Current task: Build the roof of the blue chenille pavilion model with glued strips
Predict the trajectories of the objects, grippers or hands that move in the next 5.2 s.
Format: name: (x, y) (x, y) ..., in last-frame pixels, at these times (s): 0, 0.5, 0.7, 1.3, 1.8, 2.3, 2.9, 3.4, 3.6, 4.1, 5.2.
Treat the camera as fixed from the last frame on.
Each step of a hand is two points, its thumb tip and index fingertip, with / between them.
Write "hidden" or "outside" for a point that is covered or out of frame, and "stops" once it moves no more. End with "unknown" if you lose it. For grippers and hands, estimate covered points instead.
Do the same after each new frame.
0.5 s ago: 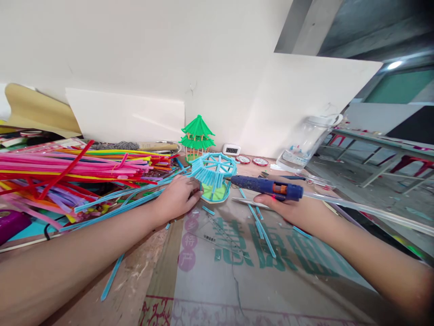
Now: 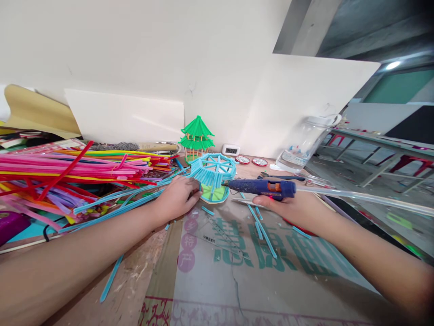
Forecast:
blue hot glue gun: (263, 187) (276, 154) (265, 151) (242, 159) (245, 160) stops
short blue chenille strip: (207, 211) (207, 211) (207, 211) (207, 211) (207, 211) (207, 211) (207, 211) (207, 211) (207, 211) (200, 204) (197, 204)
right hand: (251, 196)/(260, 199) (271, 164)/(262, 168) (264, 159)/(259, 162) (240, 164)/(244, 167) (250, 171)/(251, 166) unknown

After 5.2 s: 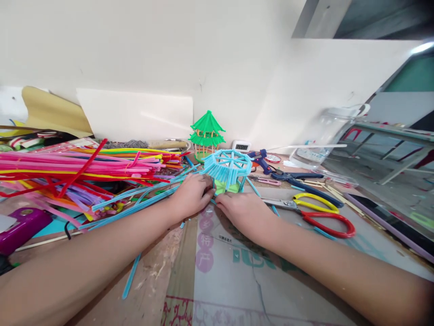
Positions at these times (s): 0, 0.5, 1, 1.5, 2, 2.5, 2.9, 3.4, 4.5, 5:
short blue chenille strip: (214, 202) (215, 202) (215, 203) (223, 203) (248, 175) (249, 174) (246, 173) (243, 174) stops
right hand: (219, 207)/(222, 207) (217, 210)/(224, 206) (215, 209)/(221, 204) (230, 204)/(227, 204) (247, 175)/(248, 185) (250, 174)/(245, 185) (248, 175)/(246, 186) (243, 177)/(242, 186) (241, 176)/(237, 189) (239, 175)/(239, 188)

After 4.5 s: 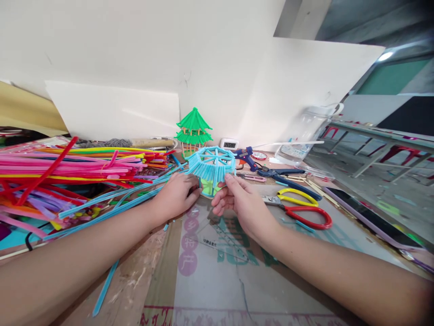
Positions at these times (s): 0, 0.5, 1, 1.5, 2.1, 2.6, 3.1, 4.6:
right hand: (225, 174)/(220, 187) (222, 173)/(222, 187) (237, 161)/(232, 158) (228, 173)/(224, 171) (231, 167)/(228, 171) (237, 165)/(230, 165) (231, 175)/(227, 174) (223, 188)/(223, 166)

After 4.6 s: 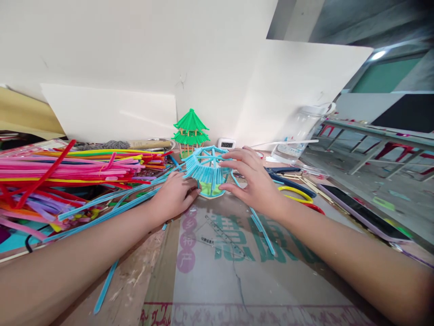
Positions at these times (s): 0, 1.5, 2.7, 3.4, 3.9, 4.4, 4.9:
left hand: (199, 191)/(195, 194) (200, 191)/(196, 194) (200, 191)/(196, 192) (200, 191)/(198, 190) (197, 187)/(194, 190) (191, 181)/(190, 185) (220, 155)/(222, 154)
right hand: (220, 187)/(219, 165) (222, 187)/(218, 167) (226, 175)/(222, 168) (227, 170)/(223, 171) (241, 164)/(239, 155) (224, 180)/(223, 182) (227, 178)/(225, 182)

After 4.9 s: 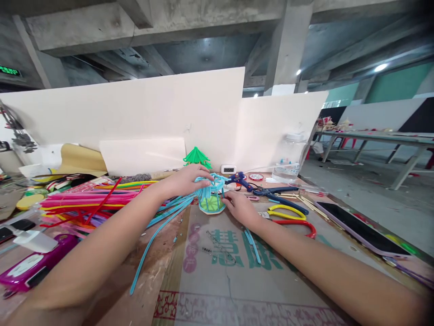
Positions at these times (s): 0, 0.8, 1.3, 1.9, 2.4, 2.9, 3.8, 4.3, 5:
blue chenille pavilion model: (211, 191) (210, 192) (215, 191) (221, 189) (212, 190) stops
short blue chenille strip: (247, 222) (247, 222) (247, 222) (247, 222) (247, 222) (247, 222) (247, 222) (254, 214) (226, 226)
left hand: (211, 182)/(214, 181) (212, 184)/(211, 186) (195, 203)/(192, 206) (211, 208)/(209, 208) (206, 202)/(202, 208) (202, 200)/(201, 206) (201, 201)/(198, 206) (203, 222)/(197, 225) (224, 225)/(224, 226)
right hand: (224, 199)/(223, 202) (223, 200)/(223, 202) (230, 195)/(229, 199) (229, 194)/(227, 196) (224, 198)/(224, 201) (223, 199)/(223, 204) (256, 218)/(247, 220) (258, 212)/(258, 215) (228, 226)/(227, 226)

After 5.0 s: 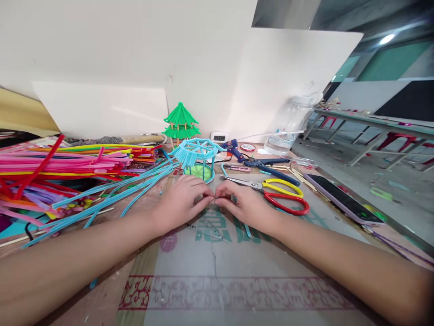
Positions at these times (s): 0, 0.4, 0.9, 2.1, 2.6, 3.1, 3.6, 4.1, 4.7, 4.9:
blue hot glue gun: (232, 148) (232, 148) (232, 148) (232, 148) (232, 148) (232, 148) (232, 148) (231, 146) (244, 129) (250, 130)
left hand: (213, 199)/(212, 200) (209, 193)/(208, 196) (211, 193)/(209, 197) (211, 195)/(211, 195) (208, 194)/(207, 196) (183, 192)/(177, 192) (191, 178)/(184, 180) (190, 178)/(185, 183) stops
right hand: (217, 200)/(216, 199) (220, 196)/(216, 195) (218, 196)/(216, 198) (220, 194)/(218, 195) (221, 197)/(218, 198) (221, 192)/(218, 195) (238, 172)/(234, 173) (229, 157)/(233, 149) (236, 138)/(235, 143) (236, 142)/(233, 144)

